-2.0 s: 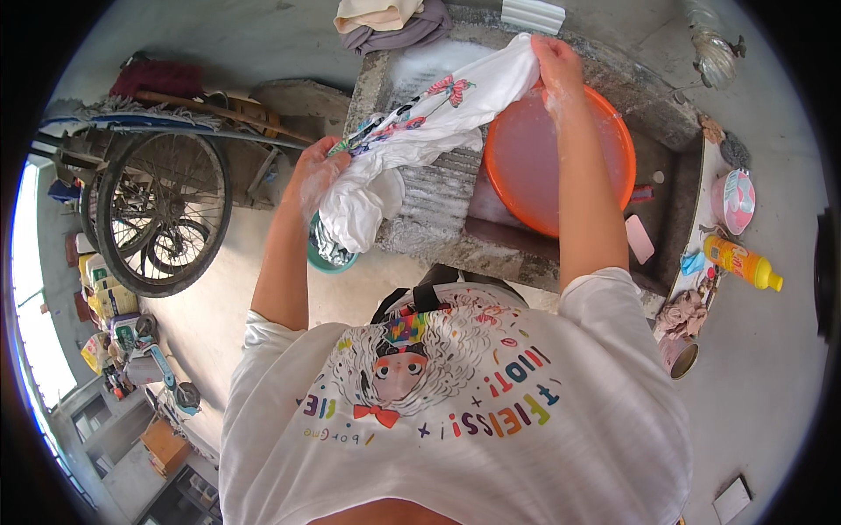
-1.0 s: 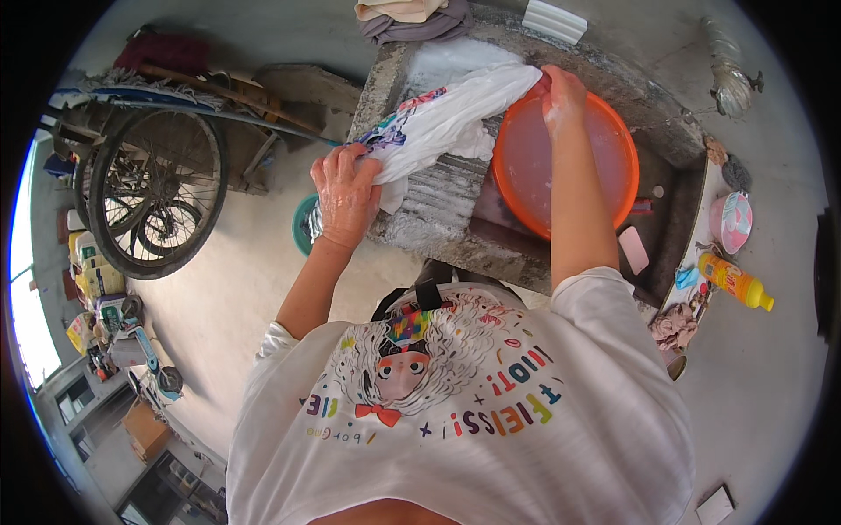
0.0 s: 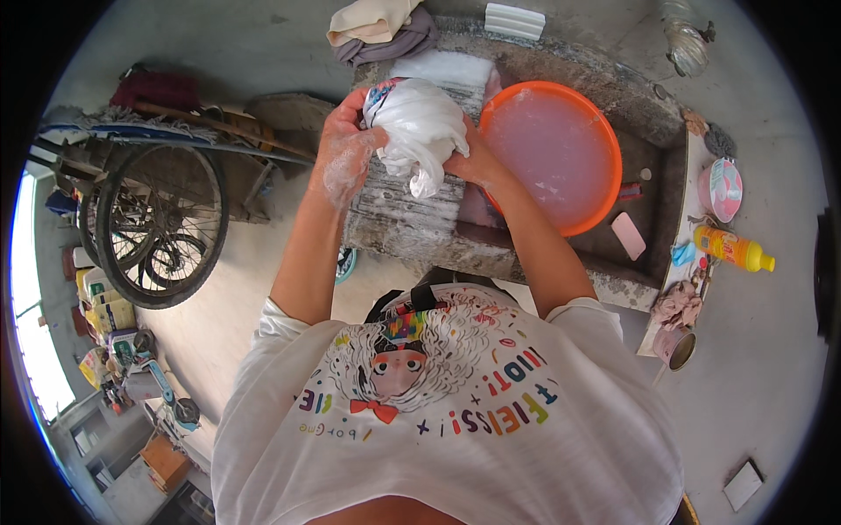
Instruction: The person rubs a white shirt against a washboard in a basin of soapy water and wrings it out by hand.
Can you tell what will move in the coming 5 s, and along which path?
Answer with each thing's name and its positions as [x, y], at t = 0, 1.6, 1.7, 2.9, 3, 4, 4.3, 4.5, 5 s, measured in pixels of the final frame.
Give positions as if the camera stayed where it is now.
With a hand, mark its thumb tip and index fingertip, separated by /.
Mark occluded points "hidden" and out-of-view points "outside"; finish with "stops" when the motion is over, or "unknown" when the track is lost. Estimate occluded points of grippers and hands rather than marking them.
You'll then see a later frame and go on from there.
white shirt with colorful print: [418, 129] [424, 173] [423, 183] [436, 129] [426, 149] [427, 160] [434, 127] [429, 165] [428, 170]
left hand: [386, 136]/[391, 96] [425, 151]/[423, 146] [423, 157]/[422, 152] [431, 108]/[426, 104] [430, 141]/[423, 132] [428, 148]/[427, 140] [426, 109]/[428, 101] [423, 163]/[427, 150] [428, 155]/[429, 144]
right hand: [431, 154]/[449, 102] [432, 166]/[438, 155] [429, 180]/[434, 167] [445, 109]/[452, 103] [438, 137]/[444, 128] [439, 152]/[446, 143] [443, 105]/[453, 103] [438, 154]/[444, 145] [438, 157]/[443, 141]

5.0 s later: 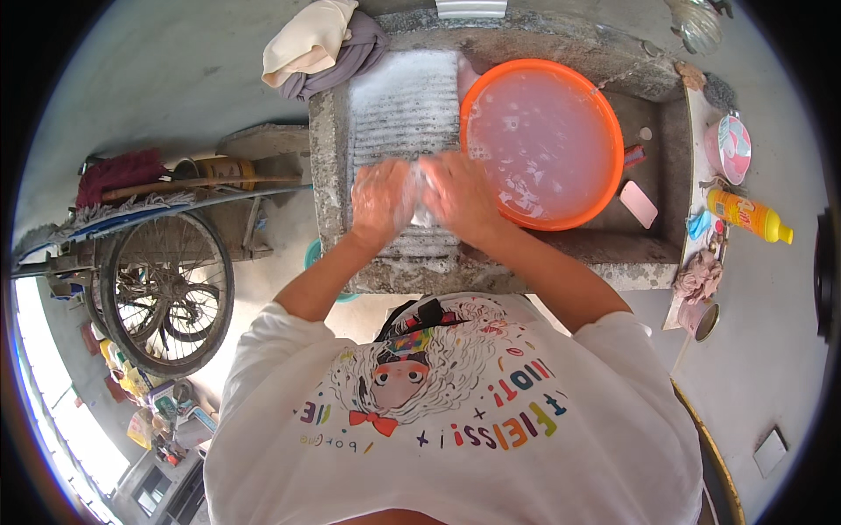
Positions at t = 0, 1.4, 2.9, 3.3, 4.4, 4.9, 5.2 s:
white shirt with colorful print: [415, 194] [415, 149] [382, 197] [385, 206] [403, 173] [407, 157] [396, 156]
left hand: [411, 176]/[409, 163] [405, 132]/[394, 123] [329, 294]/[335, 281] [289, 303]/[291, 287] [389, 218]/[367, 183] [380, 177]/[362, 141] [362, 201]/[351, 163]
right hand: [421, 179]/[423, 159] [429, 120]/[430, 105] [484, 131]/[479, 137] [441, 178]/[453, 167] [524, 118]/[522, 119] [449, 167]/[452, 108] [432, 160]/[435, 123]

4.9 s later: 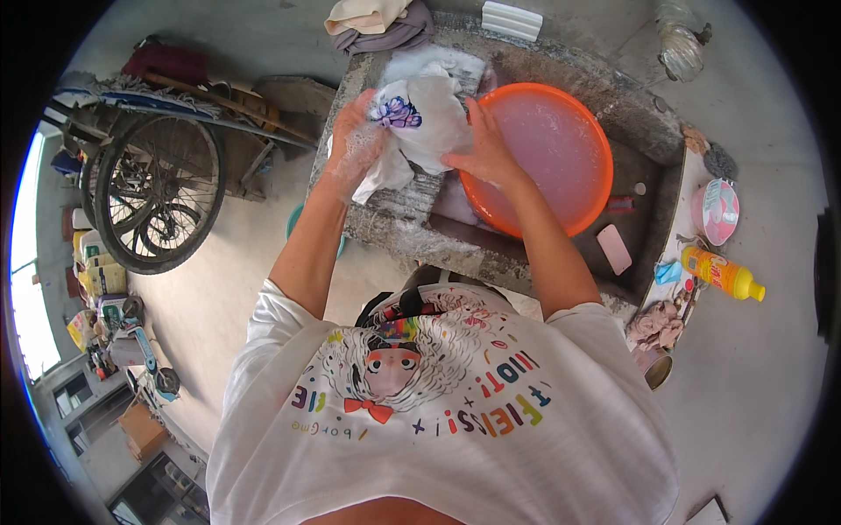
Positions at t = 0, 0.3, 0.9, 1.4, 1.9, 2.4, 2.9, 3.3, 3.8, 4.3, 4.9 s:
white shirt with colorful print: [414, 125] [406, 122] [412, 167] [408, 175] [406, 173] [400, 168] [408, 159] [407, 185] [424, 133] [416, 159] [408, 171]
left hand: [386, 129]/[383, 97] [364, 147]/[368, 113] [402, 182]/[400, 169] [403, 168]/[404, 153] [402, 166]/[406, 146] [403, 152]/[401, 139] [412, 134]/[409, 128] [409, 169]/[408, 157] [421, 99]/[416, 110] [413, 147]/[413, 140] [408, 162]/[406, 151]
right hand: [446, 148]/[466, 101] [434, 137]/[448, 110] [408, 166]/[421, 161] [409, 162]/[421, 154] [410, 153]/[415, 144] [409, 145]/[417, 132] [419, 135]/[426, 129] [413, 180]/[420, 169] [533, 146]/[524, 148] [424, 138]/[427, 121] [412, 164]/[418, 149]

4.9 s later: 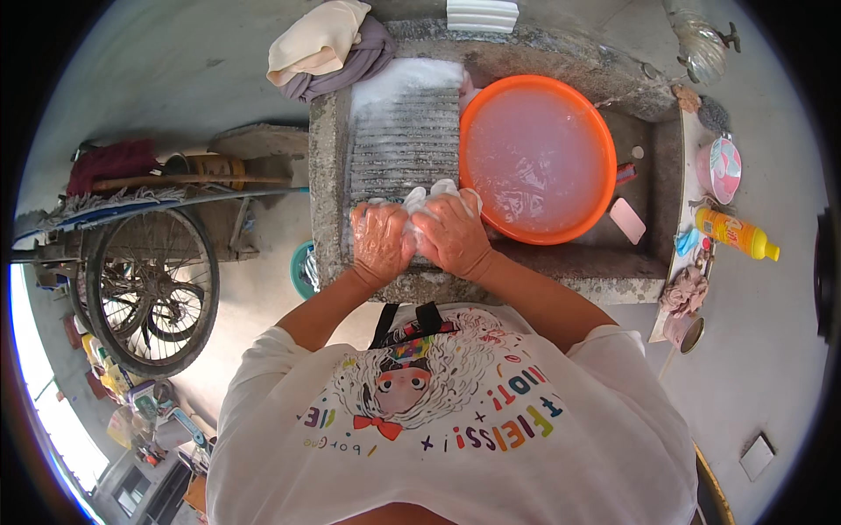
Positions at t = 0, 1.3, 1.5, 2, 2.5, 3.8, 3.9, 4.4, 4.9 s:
white shirt with colorful print: [415, 217] [457, 215] [463, 241] [470, 232] [576, 185] [571, 207] [570, 201] [557, 179] [584, 196]
left hand: [413, 207]/[406, 195] [456, 212]/[464, 185] [457, 233]/[478, 201] [448, 187]/[495, 181] [518, 159]/[506, 113] [617, 265]/[630, 263] [612, 254]/[627, 248] [474, 172]/[487, 162] [493, 219]/[451, 162]
right hand: [417, 208]/[418, 189] [500, 210]/[486, 153] [502, 232]/[486, 169] [466, 274]/[474, 241] [616, 190]/[622, 124] [545, 188]/[546, 190] [554, 186]/[549, 185] [630, 147]/[621, 134] [774, 148]/[767, 148]

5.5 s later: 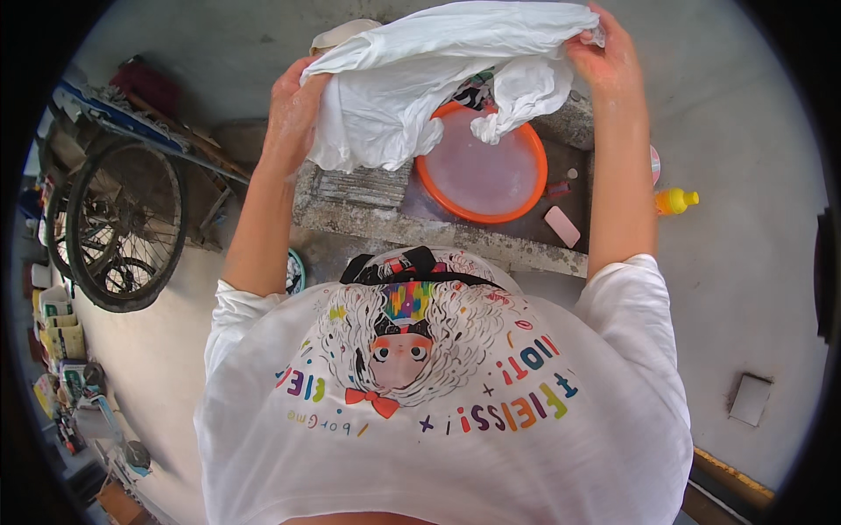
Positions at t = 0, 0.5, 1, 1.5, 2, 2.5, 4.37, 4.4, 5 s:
white shirt with colorful print: [427, 79] [383, 43] [378, 168] [378, 166] [384, 179] [391, 198] [379, 143] [379, 135] [377, 147]
left hand: [329, 67]/[335, 62] [245, 25]/[248, 7] [373, 245]/[373, 229] [386, 166]/[384, 145] [312, 146]/[308, 142] [296, 166]/[287, 162] [373, 128]/[370, 124] [372, 118]/[369, 115] [376, 132]/[369, 135]
right hand: [597, 3]/[596, 7] outside [484, 184]/[484, 186] [416, 136]/[408, 142] [462, 122]/[464, 126] [458, 168]/[468, 158] [384, 124]/[389, 122] [386, 117]/[392, 116] [384, 131]/[389, 129]

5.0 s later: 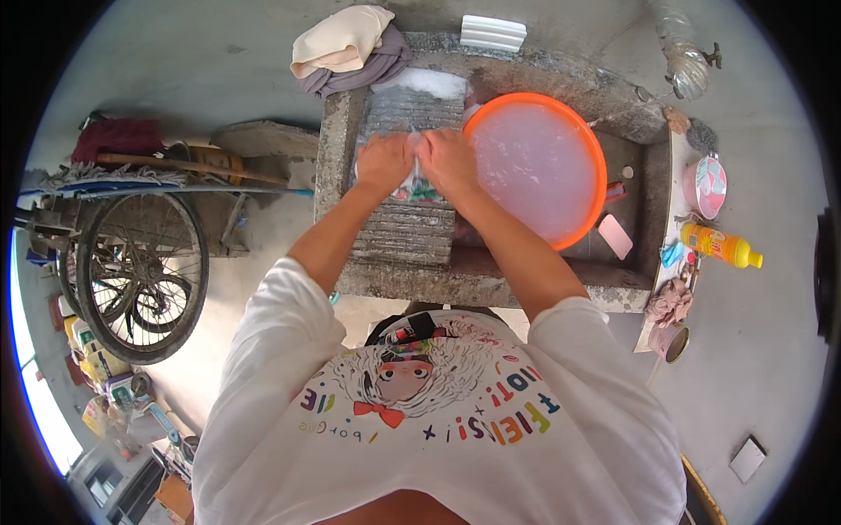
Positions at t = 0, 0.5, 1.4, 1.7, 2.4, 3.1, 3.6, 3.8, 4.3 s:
white shirt with colorful print: [415, 171] [414, 178] [418, 148] [418, 197] [415, 148] [454, 159] [547, 167] [550, 183] [518, 189]
left hand: [411, 150]/[403, 151] [409, 156]/[404, 152] [404, 119]/[401, 115] [411, 162]/[407, 162] [407, 118]/[400, 118] [433, 149]/[429, 130] [522, 120]/[514, 99] [512, 159]/[510, 132] [484, 199]/[483, 192]
right hand: [422, 151]/[428, 147] [420, 159]/[424, 153] [426, 120]/[430, 114] [424, 165]/[427, 156] [425, 119]/[434, 114] [492, 115]/[486, 119] [656, 156]/[651, 149] [597, 171]/[605, 161] [541, 185]/[553, 181]

